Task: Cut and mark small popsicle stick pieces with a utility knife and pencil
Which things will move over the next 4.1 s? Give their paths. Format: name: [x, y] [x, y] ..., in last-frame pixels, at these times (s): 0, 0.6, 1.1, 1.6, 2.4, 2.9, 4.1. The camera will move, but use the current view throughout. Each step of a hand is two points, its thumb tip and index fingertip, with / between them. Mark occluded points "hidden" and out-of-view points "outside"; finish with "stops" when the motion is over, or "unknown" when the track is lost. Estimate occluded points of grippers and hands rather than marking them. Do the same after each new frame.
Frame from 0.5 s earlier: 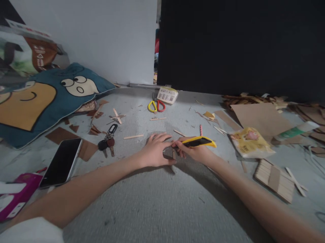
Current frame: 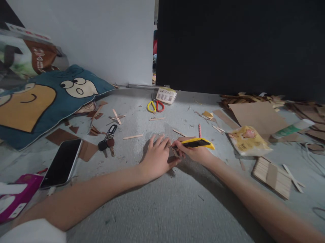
yellow and black utility knife: [194, 143] [194, 143] [195, 144] [195, 145] [197, 155] [194, 160] [196, 160]
right hand: [173, 142]/[179, 153] [173, 143]/[175, 151] [174, 143]/[176, 152] [175, 141]/[177, 151] [178, 145]/[178, 152] [178, 148]/[183, 155] [178, 148]/[181, 155]

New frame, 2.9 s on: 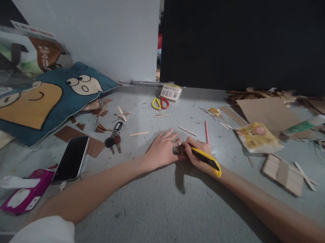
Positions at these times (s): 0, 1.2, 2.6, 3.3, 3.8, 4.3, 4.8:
yellow and black utility knife: [202, 157] [203, 157] [204, 151] [216, 147] [215, 147] [213, 154] [209, 161]
wooden popsicle stick: [181, 148] [182, 148] [182, 147] [179, 146] [178, 141] [180, 139] [178, 132]
left hand: [186, 157]/[182, 142] [187, 157]/[183, 142] [187, 158]/[182, 140] [185, 156]/[181, 139] [176, 144]/[176, 144] [174, 137]/[171, 145] [172, 131]/[171, 141]
right hand: [184, 144]/[190, 151] [185, 144]/[188, 151] [183, 139]/[185, 148] [194, 134]/[189, 141] [193, 133]/[188, 141] [192, 138]/[187, 137] [196, 149]/[196, 142]

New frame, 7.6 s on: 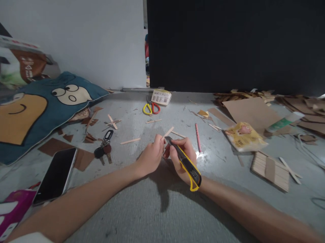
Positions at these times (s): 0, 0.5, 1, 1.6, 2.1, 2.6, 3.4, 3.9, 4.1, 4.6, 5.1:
yellow and black utility knife: [185, 163] [185, 162] [184, 162] [181, 161] [180, 162] [184, 162] [189, 161] [193, 163] [191, 162] [190, 163] [185, 165]
wooden popsicle stick: [167, 134] [167, 135] [166, 136] [166, 135] [165, 135] [166, 135] [167, 134] [160, 130] [166, 134] stops
left hand: [163, 140]/[163, 147] [163, 142]/[163, 147] [163, 148]/[162, 149] [163, 149]/[161, 149] [162, 150]/[162, 149] [166, 146]/[163, 149] [166, 138]/[164, 149] [161, 133]/[161, 144] [165, 140]/[164, 148] [167, 147]/[165, 151] [163, 148]/[164, 150]
right hand: [170, 148]/[173, 146] [169, 147]/[173, 146] [168, 147]/[171, 145] [165, 149]/[169, 146] [164, 150]/[169, 146] [168, 147]/[171, 145] [172, 147]/[174, 145] [178, 147]/[180, 146] [174, 146]/[177, 145] [171, 148]/[175, 147] [169, 148]/[172, 147]

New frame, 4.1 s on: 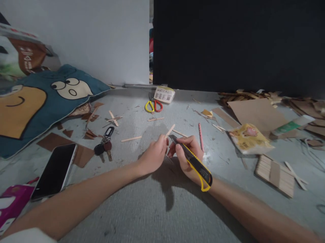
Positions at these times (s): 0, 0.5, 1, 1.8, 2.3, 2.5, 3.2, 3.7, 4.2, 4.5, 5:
yellow and black utility knife: [194, 163] [193, 164] [187, 165] [192, 169] [189, 169] [188, 169] [187, 172] [188, 172] [185, 170] [190, 172] [186, 172]
left hand: [167, 139]/[166, 147] [168, 146]/[166, 151] [165, 147]/[165, 149] [163, 133]/[162, 145] [168, 138]/[166, 150] [168, 139]/[166, 150] [168, 140]/[166, 149] [168, 140]/[165, 150] [167, 141]/[164, 150] [169, 141]/[166, 150] [167, 139]/[165, 149]
right hand: [176, 146]/[179, 145] [174, 147]/[178, 146] [171, 148]/[174, 146] [176, 152]/[180, 145] [172, 153]/[176, 148] [171, 153]/[175, 147] [173, 153]/[173, 149] [173, 152]/[173, 149] [171, 153]/[172, 152] [172, 153]/[173, 149] [171, 154]/[174, 147]

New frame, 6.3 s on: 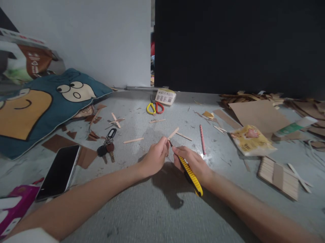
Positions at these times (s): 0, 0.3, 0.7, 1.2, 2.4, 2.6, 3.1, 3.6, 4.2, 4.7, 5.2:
yellow and black utility knife: [188, 170] [190, 170] [186, 169] [181, 174] [191, 156] [185, 160] [205, 150] [201, 140] [207, 144] [201, 145] [198, 146]
wooden popsicle stick: [172, 135] [173, 136] [171, 135] [170, 136] [170, 146] [171, 146] [174, 148] [172, 146] [173, 149] stops
left hand: [168, 141]/[167, 150] [169, 143]/[167, 151] [168, 141]/[166, 150] [169, 144]/[166, 151] [167, 145]/[168, 152] [163, 146]/[168, 139] [171, 155]/[175, 151] [176, 154]/[174, 141] [176, 157]/[172, 143] [172, 156]/[175, 146] [171, 155]/[175, 146]
right hand: [176, 157]/[170, 151] [178, 156]/[170, 153] [176, 157]/[167, 155] [173, 158]/[164, 151] [178, 145]/[180, 150] [179, 150]/[182, 153] [188, 138]/[186, 137] [183, 137]/[183, 136] [191, 136]/[190, 140] [181, 142]/[182, 147] [179, 144]/[179, 148]

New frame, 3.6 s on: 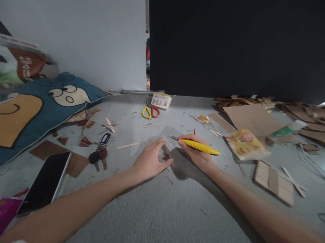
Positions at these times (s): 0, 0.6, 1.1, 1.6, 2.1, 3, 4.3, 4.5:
yellow and black utility knife: [196, 145] [203, 149] [196, 150] [194, 151] stops
wooden popsicle stick: [168, 151] [169, 155] [168, 155] [168, 156] [169, 155] [168, 158] [168, 156] [167, 156]
left hand: [171, 160]/[169, 146] [172, 163]/[168, 148] [168, 162]/[171, 151] [167, 161]/[171, 151] [167, 162]/[171, 151] [171, 169]/[173, 153] [174, 166]/[173, 149] [173, 166]/[173, 148]
right hand: [179, 142]/[179, 142] [186, 142]/[185, 145] [177, 148]/[178, 153] [174, 150]/[174, 154] [174, 149]/[175, 154] [171, 151]/[172, 157] [172, 148]/[172, 154] [172, 148]/[172, 155]

